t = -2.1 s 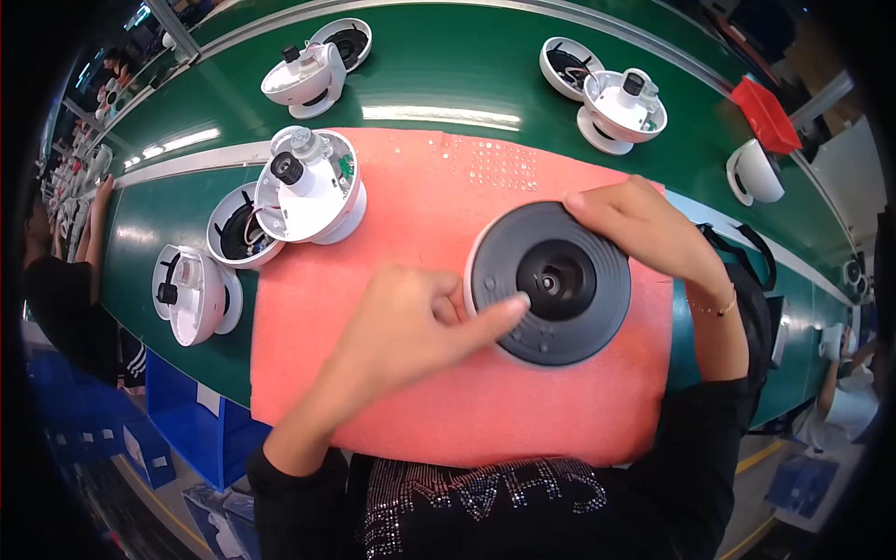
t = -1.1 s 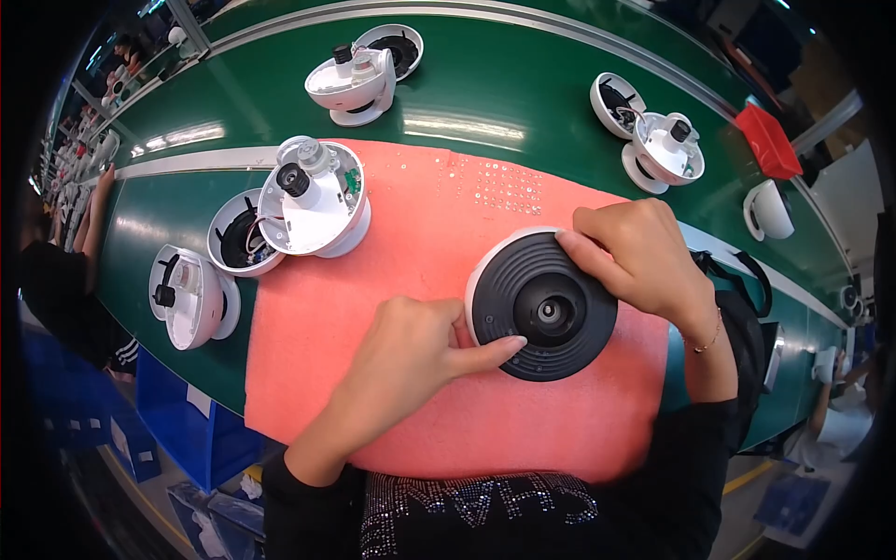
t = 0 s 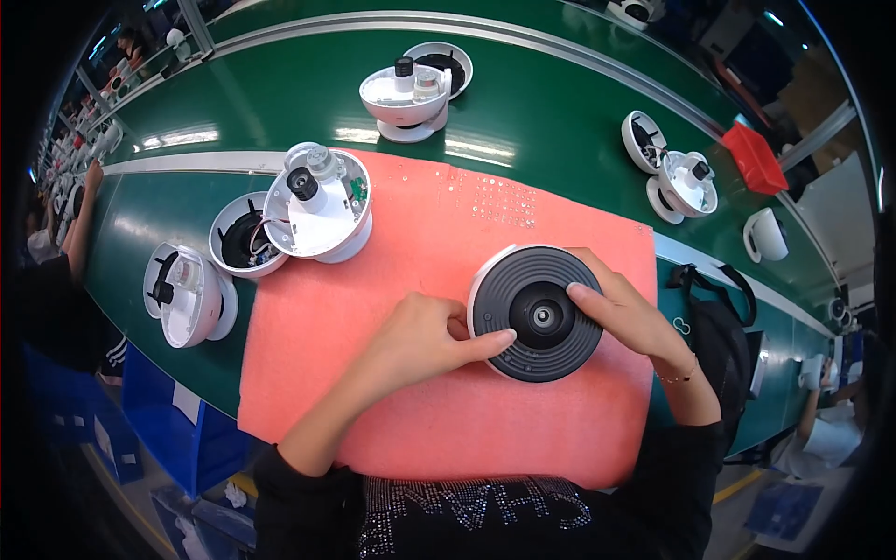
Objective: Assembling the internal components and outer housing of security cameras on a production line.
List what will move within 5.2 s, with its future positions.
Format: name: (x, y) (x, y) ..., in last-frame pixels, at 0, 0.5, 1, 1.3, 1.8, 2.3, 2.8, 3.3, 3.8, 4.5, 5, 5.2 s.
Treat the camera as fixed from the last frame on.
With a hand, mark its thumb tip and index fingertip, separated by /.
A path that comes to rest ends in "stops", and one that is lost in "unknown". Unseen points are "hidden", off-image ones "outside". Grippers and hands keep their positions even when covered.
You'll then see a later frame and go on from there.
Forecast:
white dome security camera: (536, 312) (571, 320) (790, 199) (731, 114) (675, 145) (691, 165) (691, 165) (691, 165) (674, 173) (605, 99) (543, 97) (548, 87)
white dome security camera: (685, 185) (685, 185) (685, 185) (685, 185) (685, 185) (742, 223) (783, 201) (605, 279) (569, 322) (575, 327) stops
left hand: (499, 340)/(462, 337) (507, 364)/(482, 243) (350, 170)/(395, 107) (396, 101)/(456, 60) (562, 250)/(563, 234) (540, 289)/(546, 289) (540, 253)/(561, 254) (480, 322)/(498, 282) (415, 316)/(418, 270) (417, 117)/(478, 61) (435, 58)/(495, 64) (476, 69)/(511, 88)
right hand: (565, 291)/(553, 260) (545, 364)/(581, 239) (514, 299)/(600, 92) (518, 213)/(618, 80) (644, 129)/(627, 149) (726, 226)/(727, 229) (782, 229)/(771, 215) (639, 292)/(618, 260) (686, 174)/(673, 177) (581, 238)/(658, 97) (637, 174)/(654, 113) (665, 173)/(685, 190)

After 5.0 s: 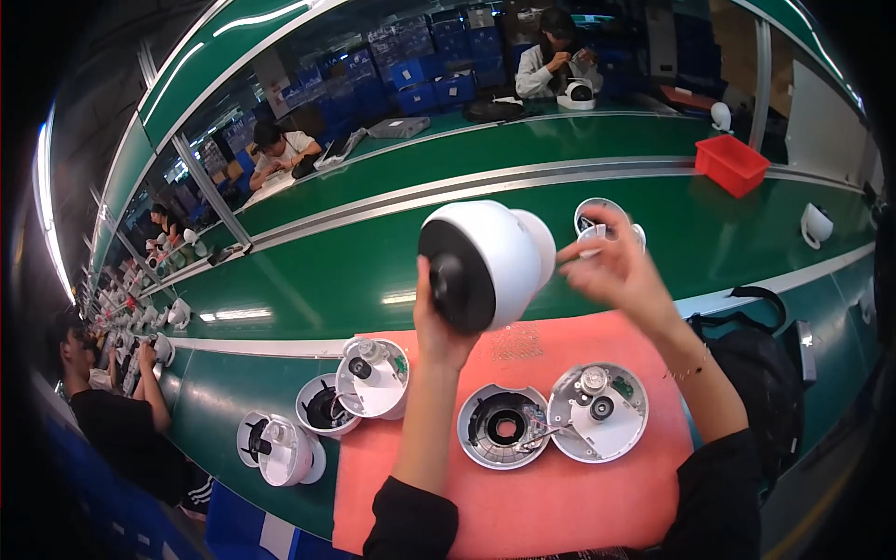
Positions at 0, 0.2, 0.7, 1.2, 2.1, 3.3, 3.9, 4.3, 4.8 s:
white dome security camera: (483, 266) (497, 247) (493, 263) (707, 257) stops
white dome security camera: (598, 412) (598, 412) (598, 412) (598, 412) (587, 418) (551, 487) (540, 492) stops
white dome security camera: (605, 228) (605, 228) (642, 257) (658, 352) (676, 365) stops
left hand: (414, 262)/(461, 242) (452, 250)/(488, 248) (470, 258)/(475, 272) (484, 390)/(457, 357) (441, 472)/(466, 459) (510, 545)/(530, 504) (516, 527)/(475, 506) (517, 529)/(481, 514) (516, 521)/(483, 510)
right hand: (577, 282)/(583, 217) (646, 243)/(675, 243) (657, 263)/(663, 258) (696, 379)/(694, 343) (484, 505)/(443, 487) (615, 530)/(614, 475) (587, 480)/(620, 470) (589, 467)/(622, 460) (586, 466)/(625, 465)

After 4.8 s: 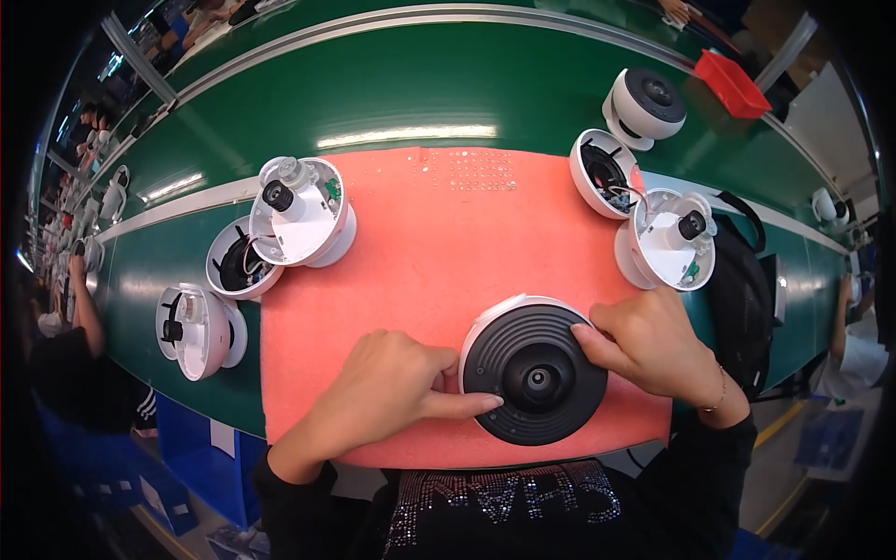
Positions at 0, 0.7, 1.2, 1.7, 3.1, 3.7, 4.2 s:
white dome security camera: (533, 370) (463, 306) (265, 177) (453, 66) (665, 110) stops
white dome security camera: (669, 241) (669, 241) (669, 241) (669, 241) (563, 326) (571, 347) (576, 366)
left hand: (489, 407)/(442, 389) (443, 387)/(385, 263) (216, 248)/(266, 151) (433, 206)/(437, 171) (504, 322)/(509, 274) (522, 359)/(519, 288) (535, 408)/(520, 297)
right hand: (576, 338)/(616, 344) (467, 354)/(498, 240) (338, 310)/(363, 72) (467, 53)/(461, 73) (488, 520)/(461, 393) (671, 450)/(695, 393) (633, 396)/(635, 337)

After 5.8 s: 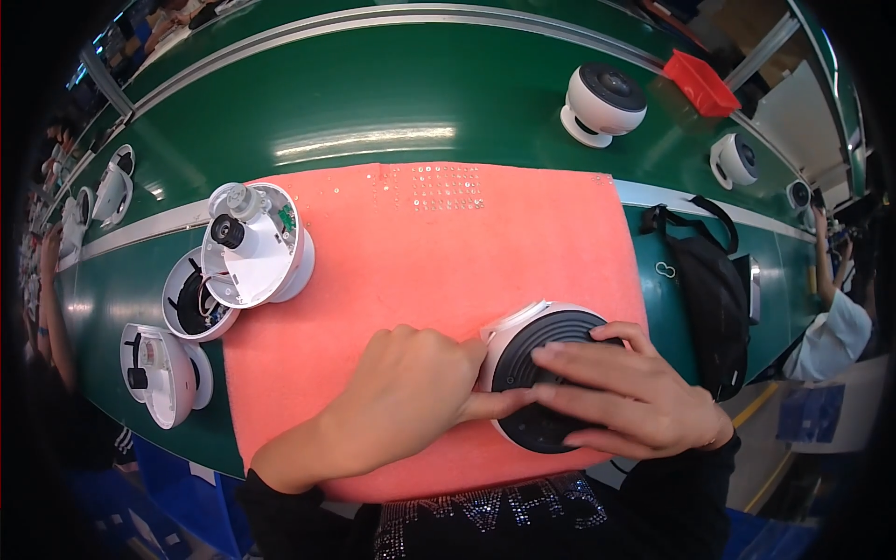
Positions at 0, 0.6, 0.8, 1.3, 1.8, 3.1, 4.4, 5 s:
white dome security camera: (552, 378) (557, 367) (540, 318) (281, 180) (248, 167) (510, 74) stops
white dome security camera: (256, 244) (256, 244) (256, 244) (256, 244) (256, 244) (286, 227) (416, 379) (399, 377)
left hand: (516, 404)/(457, 380) (540, 388)/(523, 330) (537, 398)/(522, 279) (209, 264)/(275, 159) (204, 246)/(247, 150) (308, 272)/(275, 248) (374, 456)/(384, 408) (363, 442)/(330, 395)
right hand: (591, 427)/(550, 388) (590, 390)/(585, 297) (555, 374)/(572, 256) (380, 344)/(395, 53) (322, 299)/(340, 77) (365, 175)/(391, 59) (500, 424)/(485, 346) (454, 409)/(453, 335)

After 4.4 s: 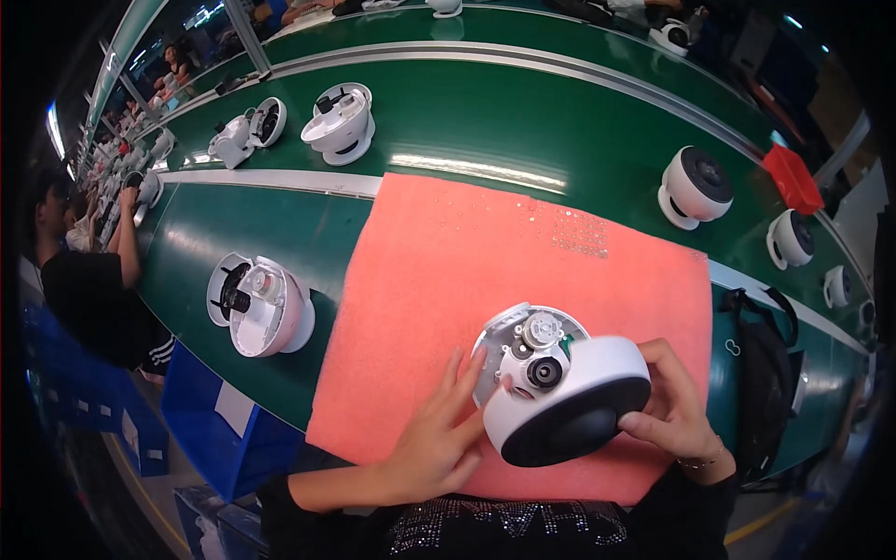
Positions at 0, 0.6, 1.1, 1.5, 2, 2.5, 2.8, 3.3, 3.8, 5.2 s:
white dome security camera: (550, 382) (542, 373) (521, 362) (500, 352) (477, 344) (451, 345) (447, 296) (402, 123) (573, 111) (669, 164)
white dome security camera: (339, 125) (339, 125) (339, 125) (339, 125) (339, 125) (339, 125) (339, 125) (339, 125) (339, 125) (457, 239)
left hand: (475, 446)/(510, 402) (495, 423)/(475, 378) (467, 392)/(428, 368) (451, 377)/(408, 358) (443, 374)/(393, 359) (425, 376)/(435, 308) (437, 378)/(411, 244) (301, 202)/(375, 113) (478, 119)/(465, 107) (470, 182)/(492, 192)
right hand: (618, 423)/(621, 363) (584, 407)/(595, 352) (564, 324)/(594, 350) (542, 317)/(576, 336) (507, 391)/(457, 355) (469, 343)/(481, 284) (448, 347)/(486, 228) (404, 267)/(513, 67) (614, 115)/(583, 120) (621, 373)/(641, 359)

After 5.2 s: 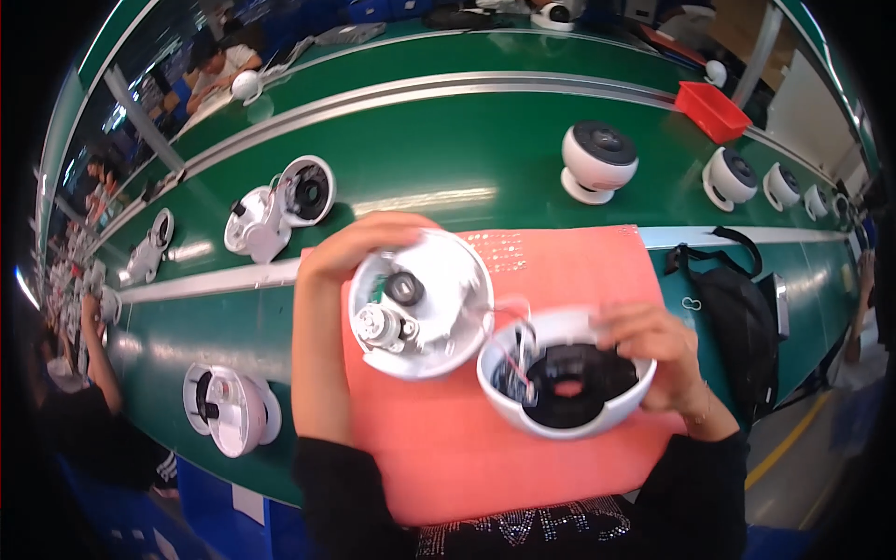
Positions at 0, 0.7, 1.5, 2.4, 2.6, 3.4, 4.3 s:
white dome security camera: (421, 302) (447, 459) (417, 458) (388, 460) (384, 459) (314, 374) (408, 160)
left hand: (416, 240)/(439, 243) (386, 478)/(373, 448) (411, 497)/(364, 491) (377, 498)/(339, 481) (376, 498)/(338, 478) (308, 434)/(273, 359) (293, 212)/(308, 195)
right hand: (609, 367)/(623, 350) (495, 481)/(468, 422) (432, 411)/(470, 392) (435, 509)/(358, 482) (424, 495)/(360, 466) (304, 410)/(305, 322) (455, 151)/(439, 169)

